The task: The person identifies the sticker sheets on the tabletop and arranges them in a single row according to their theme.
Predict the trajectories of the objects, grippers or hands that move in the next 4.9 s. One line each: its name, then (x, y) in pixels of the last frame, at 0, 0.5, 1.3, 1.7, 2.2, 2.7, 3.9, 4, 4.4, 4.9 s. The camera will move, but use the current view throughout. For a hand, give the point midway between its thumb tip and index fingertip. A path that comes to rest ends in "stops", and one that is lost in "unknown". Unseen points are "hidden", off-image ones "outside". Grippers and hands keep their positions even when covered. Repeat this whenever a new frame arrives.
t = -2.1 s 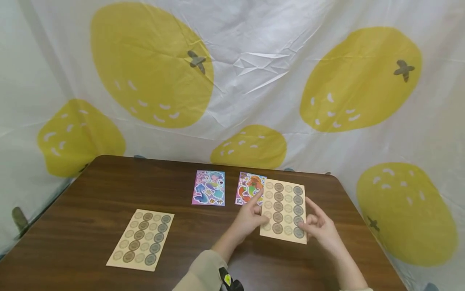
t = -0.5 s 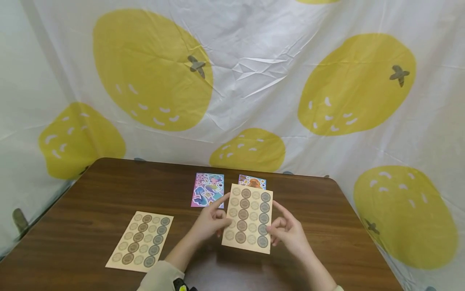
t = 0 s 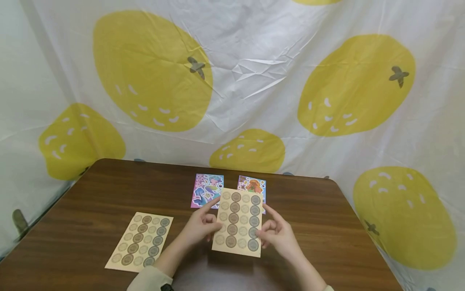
beige sheet of round stickers: (238, 222) (228, 226) (211, 231) (207, 235) (200, 238) (196, 241) (193, 244) stops
left hand: (225, 207) (214, 210) (200, 215) (197, 218) (191, 220) (188, 223) (186, 226) stops
right hand: (260, 214) (250, 217) (235, 219) (232, 223) (225, 225) (221, 228) (217, 231) stops

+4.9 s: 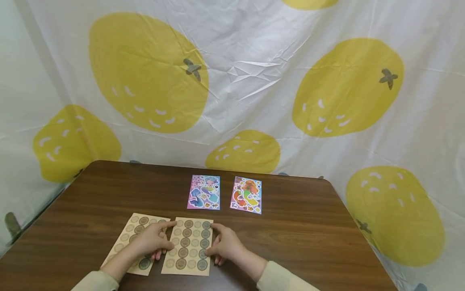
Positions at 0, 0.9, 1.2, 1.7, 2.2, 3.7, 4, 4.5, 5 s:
left hand: (182, 229) (181, 229) (182, 226) (185, 217) (189, 206) (194, 188) (195, 188) stops
right hand: (211, 233) (212, 232) (213, 230) (219, 224) (226, 212) (223, 192) stops

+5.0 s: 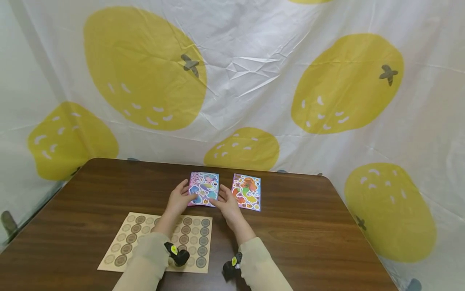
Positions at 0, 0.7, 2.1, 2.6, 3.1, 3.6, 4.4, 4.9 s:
blue mermaid sticker sheet: (203, 188) (205, 188) (210, 183) (214, 184) (218, 184) (223, 185) (232, 191) (239, 199)
left hand: (197, 185) (199, 187) (205, 187) (206, 184) (208, 182) (212, 182) (221, 186) (227, 191)
right hand: (219, 189) (217, 190) (220, 189) (225, 186) (232, 184) (238, 185) (249, 189) (255, 195)

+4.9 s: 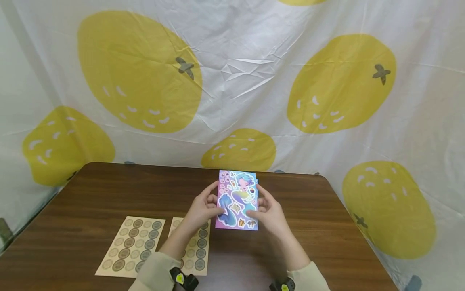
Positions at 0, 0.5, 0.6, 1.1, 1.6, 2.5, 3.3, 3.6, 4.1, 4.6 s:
blue mermaid sticker sheet: (237, 200) (244, 207) (245, 209) (250, 217) (254, 228) (256, 238) (257, 244) stops
left hand: (225, 192) (231, 199) (233, 200) (236, 207) (241, 216) (243, 226) (244, 232) stops
right hand: (253, 195) (260, 200) (262, 201) (267, 207) (270, 216) (270, 226) (270, 232) stops

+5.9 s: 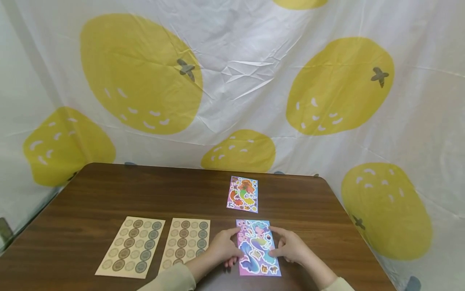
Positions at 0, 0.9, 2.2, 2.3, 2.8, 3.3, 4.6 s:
left hand: (244, 236) (245, 227) (233, 198) (233, 197) (232, 193) (233, 191) (235, 188)
right hand: (269, 234) (272, 226) (270, 199) (269, 199) (266, 195) (264, 194) (259, 191)

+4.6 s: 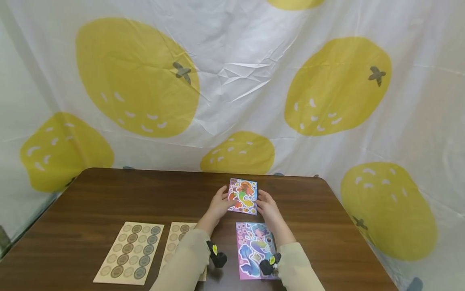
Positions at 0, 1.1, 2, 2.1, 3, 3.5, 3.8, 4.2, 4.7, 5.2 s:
orange mermaid sticker sheet: (243, 196) (243, 194) (245, 189) (245, 188) (247, 189) (249, 191) (250, 193) (254, 195) (260, 199) (266, 201)
left hand: (234, 190) (237, 193) (243, 192) (243, 192) (243, 192) (244, 192) (246, 192) (246, 193) (251, 193) (254, 195)
right hand: (259, 193) (255, 193) (255, 192) (255, 192) (257, 193) (260, 194) (262, 195) (268, 197) (273, 198) (280, 199)

